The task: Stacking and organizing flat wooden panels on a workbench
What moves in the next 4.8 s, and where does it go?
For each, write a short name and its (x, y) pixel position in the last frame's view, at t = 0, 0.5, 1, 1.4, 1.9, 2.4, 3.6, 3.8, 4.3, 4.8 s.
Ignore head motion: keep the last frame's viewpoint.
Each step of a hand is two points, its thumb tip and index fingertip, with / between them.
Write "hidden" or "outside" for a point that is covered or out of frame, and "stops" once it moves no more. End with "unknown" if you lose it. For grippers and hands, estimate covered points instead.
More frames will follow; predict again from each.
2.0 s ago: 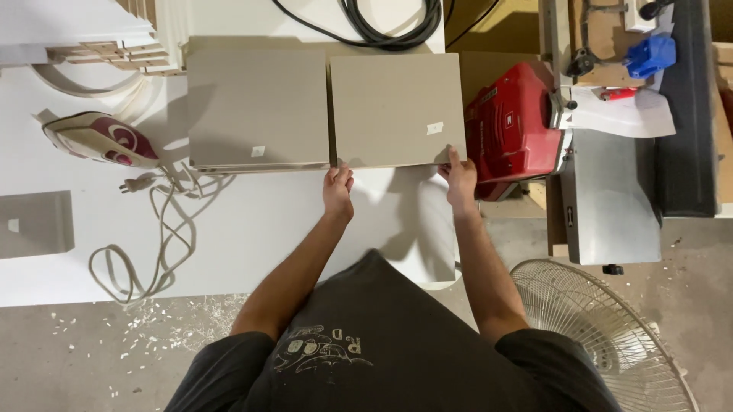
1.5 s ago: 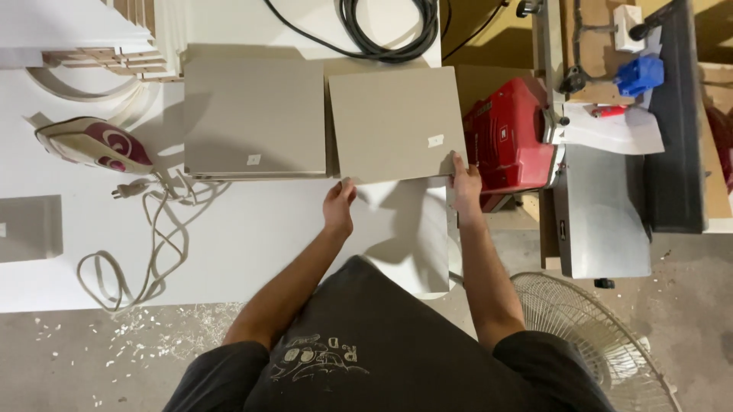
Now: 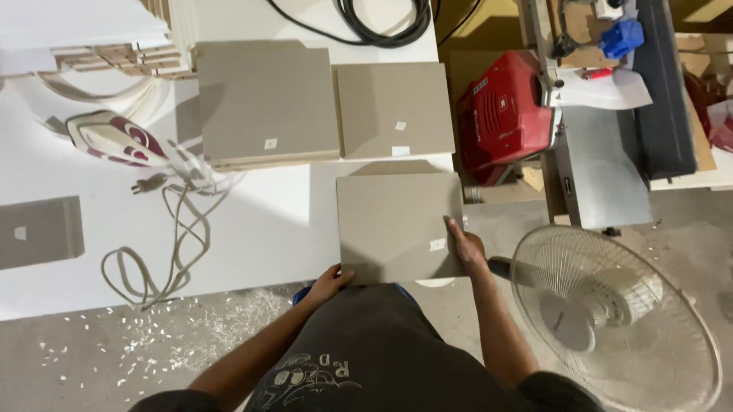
wide taupe panel with one sticker: (401, 228) (390, 235) (391, 236) (423, 181) (405, 96) (403, 99) (389, 111) (389, 111) hidden hidden
wide taupe panel with two stickers: hidden hidden hidden (390, 238) (390, 238) (390, 238) (392, 226) (392, 227) (417, 123) (400, 99)
left hand: (356, 270)/(343, 265) (353, 276)/(347, 272) (364, 276)/(347, 276) (373, 224)/(364, 215) (371, 142)/(349, 142) (368, 143)/(344, 145) (348, 258)/(331, 254) (347, 257)/(333, 248) (370, 151)/(359, 157) (373, 118)/(345, 126)
right hand: (448, 219)/(452, 244) (446, 225)/(456, 243) (442, 224)/(458, 235) (477, 176)/(483, 187) (439, 99)/(450, 101) (433, 105)/(446, 104) (434, 229)/(448, 244) (445, 232)/(451, 240) (473, 123)/(475, 152) (449, 92)/(454, 125)

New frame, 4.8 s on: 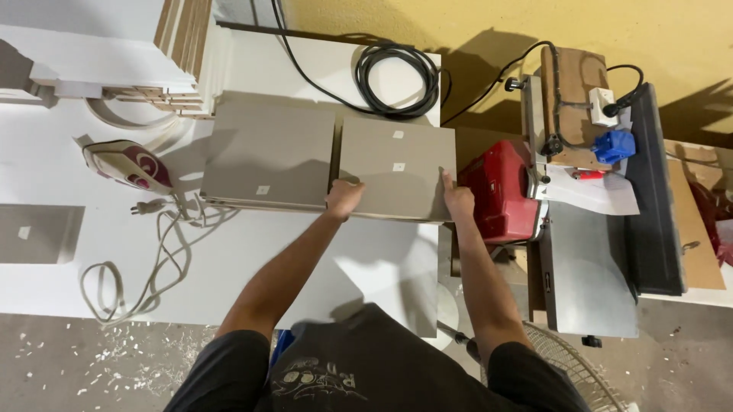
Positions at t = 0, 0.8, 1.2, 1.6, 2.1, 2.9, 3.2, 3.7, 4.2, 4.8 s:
left hand: (364, 185)/(340, 187) (361, 205)/(335, 182) (344, 216)/(340, 184) (344, 209)/(337, 182) (345, 214)/(330, 199) (344, 220)/(327, 197) (284, 234)/(276, 223) (216, 201)/(210, 193) (215, 198)/(204, 191) (237, 207)/(221, 200)
right hand: (442, 171)/(446, 201) (434, 194)/(450, 196) (441, 221)/(453, 208) (441, 217)/(454, 206) (436, 214)/(449, 208) (431, 224)/(444, 215) (377, 240)/(376, 235) (327, 212)/(333, 211) (323, 205)/(330, 209) (324, 214)/(332, 215)

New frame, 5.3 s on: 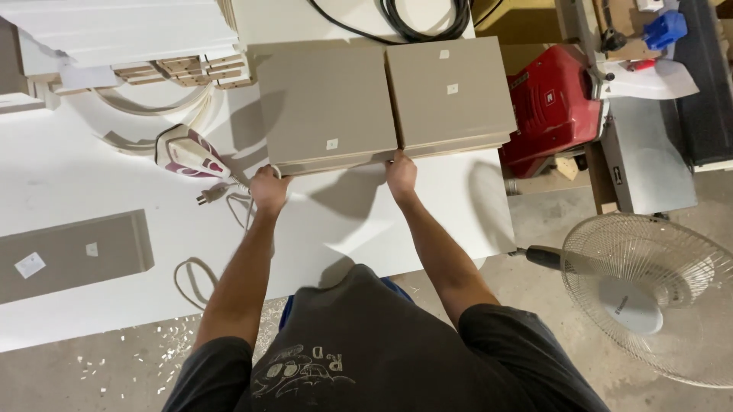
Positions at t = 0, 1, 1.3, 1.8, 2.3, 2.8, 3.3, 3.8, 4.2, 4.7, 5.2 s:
narrow taupe panel with two stickers: (69, 255) (69, 255) (69, 255) (108, 247) (73, 252) (128, 242) (110, 243) (104, 254) (111, 258) (120, 252) (73, 248)
white iron power cord: (223, 246) (247, 250) (226, 250) stops
left hand: (290, 175)/(275, 176) (258, 284)/(232, 271) (88, 298)/(70, 297) (24, 267)/outside outside outside outside outside outside outside outside
right hand: (388, 161)/(395, 160) (265, 283)/(255, 280) (189, 260)/(191, 262) (128, 253)/(149, 237) outside/(65, 235) (100, 244)/(160, 230) (77, 253)/(116, 239) (49, 250)/(97, 238) (50, 249)/(101, 238) (53, 252)/(97, 241) outside

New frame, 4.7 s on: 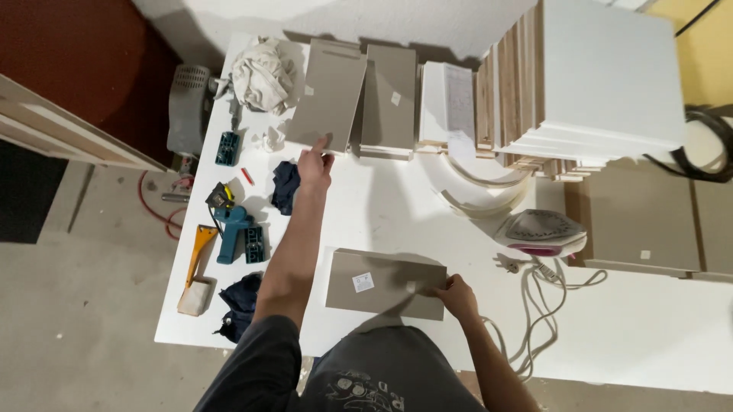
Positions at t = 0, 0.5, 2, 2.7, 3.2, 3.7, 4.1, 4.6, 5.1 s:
narrow taupe panel with two stickers: (386, 285) (360, 274) stops
narrow taupe panel with sticker near its edge: (328, 96) (456, 232) (689, 405) (692, 338) (689, 299) (690, 300) (697, 300) stops
left hand: (323, 136)/(316, 145) (404, 294)/(396, 292) outside (691, 337)/(655, 331) (677, 297)/(656, 289) (694, 305)/(672, 293) (683, 377)/(656, 367) outside (376, 375)/(369, 368)
right hand: (426, 290)/(446, 287) (467, 253)/(466, 244) outside outside outside outside (684, 334)/(683, 338) (481, 352)/(478, 358) (354, 179)/(350, 184)

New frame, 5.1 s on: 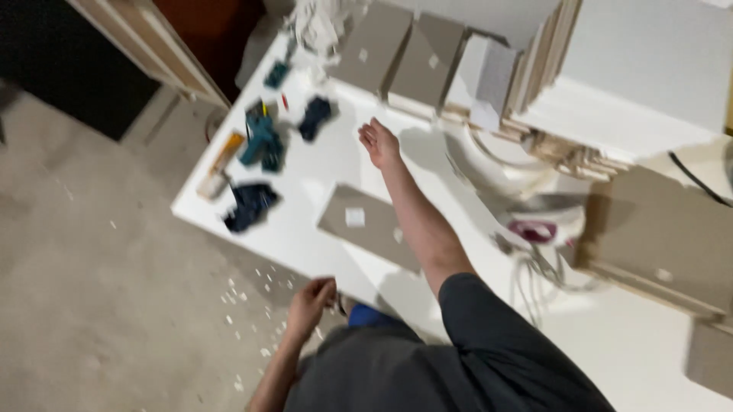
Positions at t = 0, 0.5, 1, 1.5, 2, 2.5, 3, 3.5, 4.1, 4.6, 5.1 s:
narrow taupe panel with one sticker: (372, 49) (362, 42) (309, 155) (301, 231) (373, 324) outside (635, 394) (607, 314) (626, 321) (617, 315) (617, 315)
white iron power cord: (529, 286) (529, 286) (529, 286) (529, 286) (529, 286) (529, 286) (502, 308) (484, 295) (461, 304) (489, 294) (489, 294)
left hand: (334, 281)/(332, 280) (281, 232)/(286, 234) (243, 164)/(255, 153) (290, 206)/(309, 210) (397, 353)/(403, 381) (518, 409)/(500, 400) (562, 308)/(573, 295) (515, 301)/(529, 296) (499, 325)/(506, 309) (445, 350)/(447, 333) (330, 288)/(332, 279)
right hand: (372, 117)/(368, 123) (357, 74)/(360, 85) (310, 190)/(329, 180) (293, 276)/(300, 259) (311, 378)/(339, 354) outside outside (607, 335)/(606, 333) (627, 341)/(612, 345) (634, 344)/(623, 351) (387, 199)/(388, 208)

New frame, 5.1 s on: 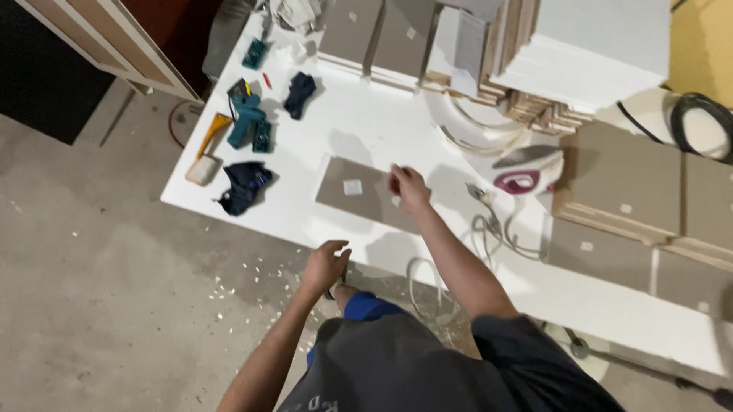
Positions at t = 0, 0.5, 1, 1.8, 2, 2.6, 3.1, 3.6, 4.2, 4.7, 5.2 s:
narrow taupe panel with one sticker: (350, 30) (356, 10) (351, 21) (350, 86) (370, 189) (611, 311) (716, 295) (687, 286) (684, 276) stops
white iron power cord: (475, 252) (475, 252) (475, 252) (475, 252) (475, 252) (465, 272) (482, 261) (485, 261) (485, 227) stops
left hand: (350, 252)/(349, 244) (310, 199)/(309, 197) (306, 179)/(305, 179) (298, 133)/(294, 128) (345, 185)/(346, 188) (469, 304)/(461, 302) (529, 285)/(521, 291) (522, 265)/(514, 269) (378, 167)/(376, 171) (319, 60)/(317, 58) (329, 53)/(324, 54)
right hand: (390, 166)/(392, 174) (348, 53)/(357, 55) (348, 67)/(343, 61) (340, 143)/(353, 132) (382, 205)/(397, 205) (613, 339)/(605, 347) (720, 308)/(724, 313) (695, 295)/(691, 307) (549, 240)/(544, 236) (355, 93)/(365, 93) (357, 62)/(369, 73)

